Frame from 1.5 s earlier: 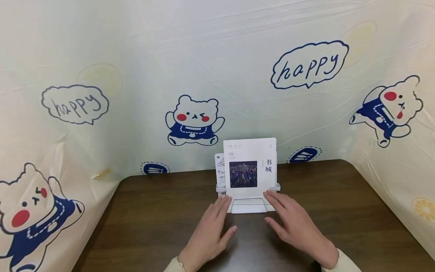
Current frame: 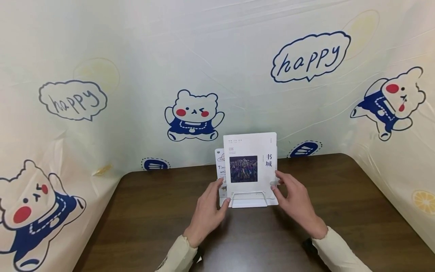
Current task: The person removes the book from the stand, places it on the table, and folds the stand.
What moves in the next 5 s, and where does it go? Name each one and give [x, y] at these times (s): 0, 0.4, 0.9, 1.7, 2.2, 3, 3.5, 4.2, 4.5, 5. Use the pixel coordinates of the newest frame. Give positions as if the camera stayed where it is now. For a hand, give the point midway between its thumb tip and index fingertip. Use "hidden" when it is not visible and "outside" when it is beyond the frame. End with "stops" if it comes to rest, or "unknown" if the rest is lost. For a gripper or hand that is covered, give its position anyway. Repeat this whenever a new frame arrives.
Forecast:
left hand: [220, 189] [220, 187] [218, 181] [220, 175] [221, 174] [220, 174] [221, 174] [220, 173] [220, 172] [218, 165]
right hand: [268, 180] [268, 176] [269, 172] [268, 167] [269, 165] [268, 166] [267, 166] [267, 165] [267, 164] [267, 158]

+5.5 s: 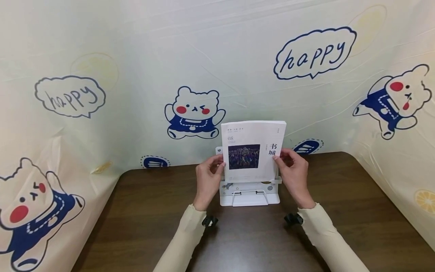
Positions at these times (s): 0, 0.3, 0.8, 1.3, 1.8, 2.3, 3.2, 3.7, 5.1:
white book with dark cover picture: [251, 155] [252, 153] [248, 158] [240, 165] [229, 175] [221, 182] [203, 193] [197, 199] [182, 208]
left hand: [218, 160] [218, 159] [214, 163] [206, 170] [197, 178] [188, 186] [171, 197] [164, 202] [150, 211]
right hand: [270, 154] [271, 153] [268, 157] [259, 165] [247, 175] [238, 182] [220, 193] [212, 197] [197, 205]

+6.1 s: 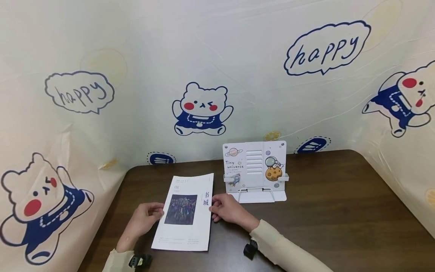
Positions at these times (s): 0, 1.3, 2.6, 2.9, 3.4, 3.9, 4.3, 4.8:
left hand: [156, 210] [156, 204] [188, 189] [196, 186] [206, 180] [210, 178] [212, 176] [214, 171]
right hand: [202, 209] [203, 210] [216, 192] [225, 187] [237, 179] [249, 173] [258, 169] [267, 163]

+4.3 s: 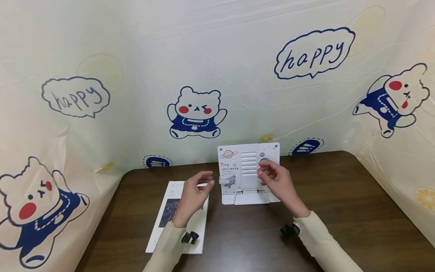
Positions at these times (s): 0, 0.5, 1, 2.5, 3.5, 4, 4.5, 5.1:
white folding book stand with space cartoons: [249, 174] [249, 174] [249, 174] [250, 173] [251, 178] [255, 181] [260, 182] [264, 184]
left hand: [207, 177] [209, 173] [211, 171] [215, 172] [221, 187] [234, 199] [250, 208] [268, 210]
right hand: [252, 170] [261, 165] [271, 160] [273, 165] [267, 166] [261, 167] [258, 166] [256, 168]

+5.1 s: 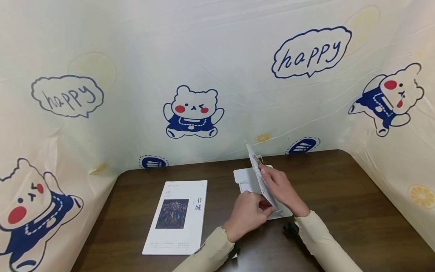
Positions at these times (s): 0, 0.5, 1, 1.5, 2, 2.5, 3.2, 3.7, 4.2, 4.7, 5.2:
left hand: [266, 209] [250, 195] [248, 195] [246, 197] [245, 197] [243, 199] [242, 199] [247, 197] [241, 180] [236, 171] [231, 176]
right hand: [253, 167] [254, 173] [260, 192] [260, 198] [266, 196] [276, 194] [275, 194] [273, 195] [264, 196] [257, 201] [250, 206]

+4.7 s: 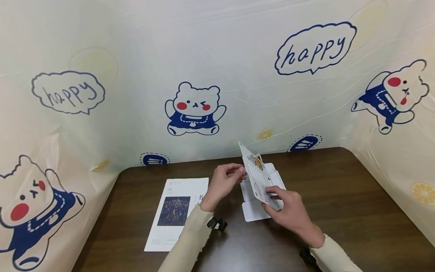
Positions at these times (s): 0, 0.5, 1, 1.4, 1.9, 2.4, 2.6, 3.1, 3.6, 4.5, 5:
white folding book stand with space cartoons: [258, 182] [257, 183] [254, 187] [253, 190] stops
left hand: [238, 169] [233, 174] [223, 183] [220, 189] [218, 196] stops
right hand: [259, 198] [252, 204] [252, 208] [256, 211] [258, 213] [258, 213] [259, 213] [258, 211] [256, 201] [247, 162] [245, 160]

